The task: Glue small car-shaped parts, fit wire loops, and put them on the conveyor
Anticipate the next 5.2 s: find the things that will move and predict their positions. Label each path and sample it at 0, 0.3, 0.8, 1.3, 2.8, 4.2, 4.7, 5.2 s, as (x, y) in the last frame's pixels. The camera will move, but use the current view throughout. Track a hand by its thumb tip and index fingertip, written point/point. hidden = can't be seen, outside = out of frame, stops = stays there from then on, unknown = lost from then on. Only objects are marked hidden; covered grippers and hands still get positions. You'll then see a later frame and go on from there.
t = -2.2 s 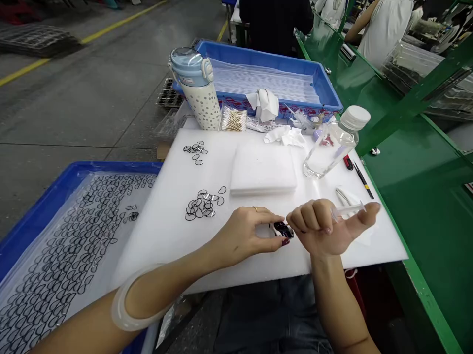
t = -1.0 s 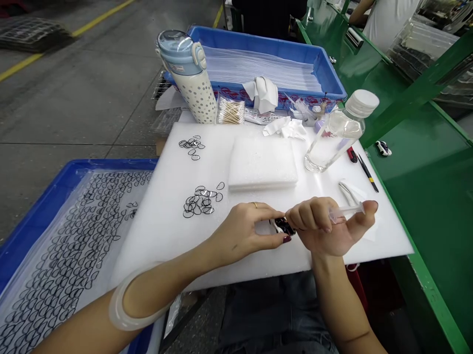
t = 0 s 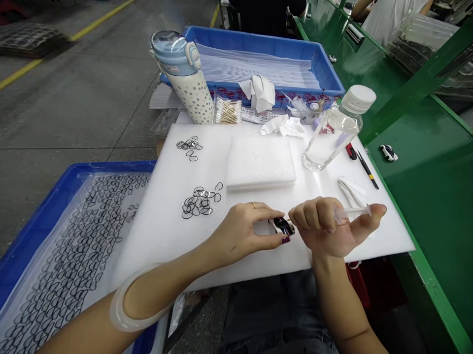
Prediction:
black and white toy car: (283, 226) (283, 227) (282, 232) (275, 239) (278, 230) (274, 232) (276, 227) (276, 227)
black and white toy car: (388, 153) (388, 153) (388, 153) (414, 167) (318, 192) stops
clear glue syringe: (341, 214) (340, 219) (371, 208) (281, 161) stops
clear bottle with white cap: (336, 130) (336, 130) (336, 130) (336, 130) (336, 130) (340, 133) (354, 136) (378, 122)
left hand: (286, 238)/(288, 219) (287, 239)/(289, 221) (287, 254)/(285, 228) (274, 252)/(287, 228) (271, 248)/(271, 214) (267, 246)/(269, 215) (267, 240)/(268, 210) (209, 193)/(218, 189)
right hand: (396, 204)/(335, 232) (400, 211)/(333, 236) (372, 188)/(320, 220) (411, 173)/(414, 166) (365, 173)/(356, 179) (371, 91)/(363, 86) (398, 103)/(404, 97) (429, 107)/(413, 108)

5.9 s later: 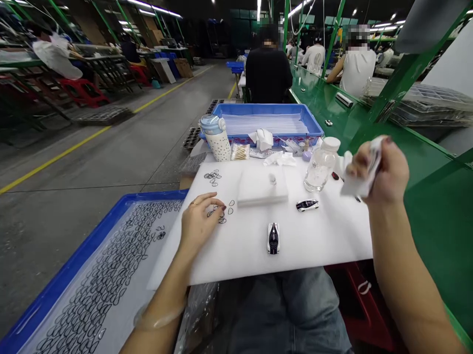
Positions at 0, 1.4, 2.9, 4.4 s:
white wiping tissue: (364, 175) (289, 248) (285, 237) (284, 237)
small black wire loop: hidden (258, 241) (270, 231) (270, 231)
left hand: (220, 208)/(222, 209) (259, 241)/(265, 238) (269, 237)/(272, 225) (270, 237)/(273, 226)
right hand: (379, 139)/(370, 158) (286, 239)/(279, 238) (280, 234)/(279, 235) (280, 234)/(279, 235)

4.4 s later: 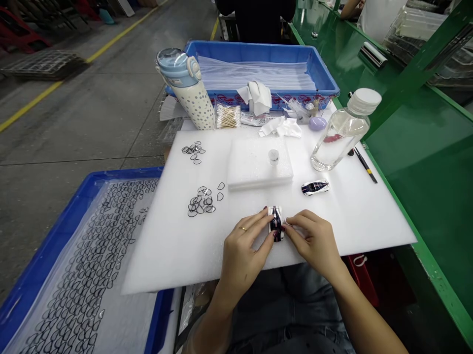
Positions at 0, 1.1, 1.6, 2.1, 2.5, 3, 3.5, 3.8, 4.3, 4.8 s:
black and white toy car: (276, 223) (278, 231) (280, 231) (279, 234) (420, 214) outside stops
black and white toy car: (316, 187) (316, 187) (316, 187) (316, 187) (316, 187) (316, 187) (276, 234) (276, 236) (279, 233) (279, 230)
clear glue syringe: (273, 157) (273, 157) (273, 157) (273, 157) (273, 157) (273, 157) (273, 157) (274, 161) (308, 203) (321, 220)
white wiping tissue: (290, 227) (288, 246) (349, 219) stops
left hand: (273, 229)/(277, 216) (269, 230)/(277, 214) (271, 227)/(277, 215) (270, 231)/(278, 216) (273, 235)/(279, 218) (278, 242)/(281, 217) (282, 246)/(282, 204) (279, 248)/(283, 219) (283, 243)/(280, 218) (283, 239)/(279, 221)
right hand: (285, 224)/(284, 226) (290, 250)/(281, 247) (291, 236)/(293, 225) (282, 239)/(282, 222) (413, 218)/(443, 202) (333, 190)/(348, 177) (285, 228)/(278, 209) (273, 164)/(272, 161) (295, 208)/(285, 203) (355, 201)/(317, 233)

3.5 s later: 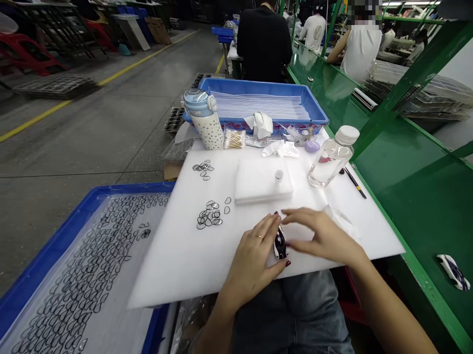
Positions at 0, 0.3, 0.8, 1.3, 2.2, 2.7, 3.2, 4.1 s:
clear glue syringe: (279, 177) (277, 179) (307, 214) (319, 226) (322, 231) (334, 199) (282, 177) (282, 177)
white wiping tissue: (343, 222) (343, 222) (343, 222) (343, 222) (343, 222) (339, 230) (337, 235) (381, 242)
left hand: (284, 257)/(284, 217) (281, 259)/(285, 231) (285, 253)/(282, 230) (286, 249)/(281, 232) (287, 250)/(283, 229) (287, 258)/(284, 233) (282, 261)/(289, 237) (227, 199)/(230, 198)
right hand: (287, 238)/(281, 221) (276, 181)/(275, 179) (297, 219)/(288, 215) (343, 210)/(316, 239) (350, 216)/(319, 245) (362, 187)/(307, 211) (332, 204)/(336, 211) (409, 223)/(409, 230)

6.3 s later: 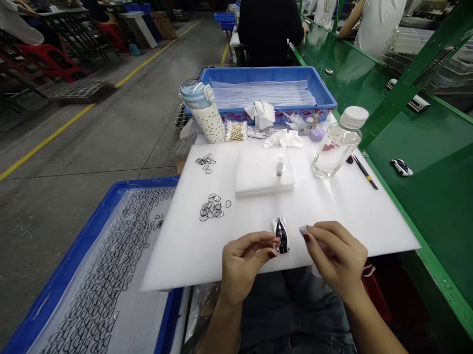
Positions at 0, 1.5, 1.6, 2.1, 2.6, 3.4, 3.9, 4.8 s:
black and white toy car: (281, 235) (282, 234) (284, 235) (280, 232) (282, 234) (282, 235) (413, 213) (442, 244)
black and white toy car: (401, 167) (401, 167) (401, 167) (401, 167) (401, 167) (401, 167) (401, 167) (283, 237)
white wiping tissue: (310, 248) (299, 239) (302, 234) (296, 236) (315, 220) (339, 216) stops
left hand: (276, 247)/(274, 236) (277, 245)/(285, 220) (281, 247)/(288, 221) (275, 236)/(281, 218) (273, 234)/(278, 221) (275, 235)/(278, 223) (274, 236)/(277, 225) (261, 237)/(272, 223)
right hand: (306, 237)/(298, 236) (294, 235)/(291, 239) (299, 234)/(294, 236) (295, 242)/(288, 239) (312, 225)/(309, 220) (286, 243)/(281, 230) (417, 214)/(428, 209) (289, 217)/(276, 212)

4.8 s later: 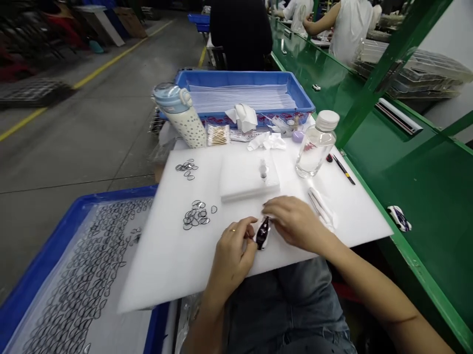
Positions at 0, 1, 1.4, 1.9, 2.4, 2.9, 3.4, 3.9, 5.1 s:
black and white toy car: (263, 232) (267, 236) (267, 236) (269, 235) (269, 235) (270, 236) (268, 242) (268, 238) (268, 234)
clear glue syringe: (263, 169) (314, 213) (301, 216) (303, 221) (304, 224) (296, 227) (269, 169) stops
white wiping tissue: (322, 207) (322, 207) (322, 207) (322, 207) (322, 207) (322, 207) (322, 207) (322, 216) (375, 218)
left hand: (248, 238)/(259, 223) (271, 244)/(271, 225) (273, 242)/(271, 229) (273, 242)/(271, 228) (275, 243)/(272, 226) (276, 242)/(272, 227) (271, 252)/(272, 228) (264, 243)/(266, 225) (217, 229)/(221, 230)
right hand: (275, 216)/(262, 212) (336, 199)/(306, 230) (319, 201)/(302, 231) (323, 208)/(299, 236) (326, 214)/(300, 240) (314, 220)/(296, 247) (277, 164)/(269, 161) (323, 185)/(321, 189) (381, 199)/(380, 213)

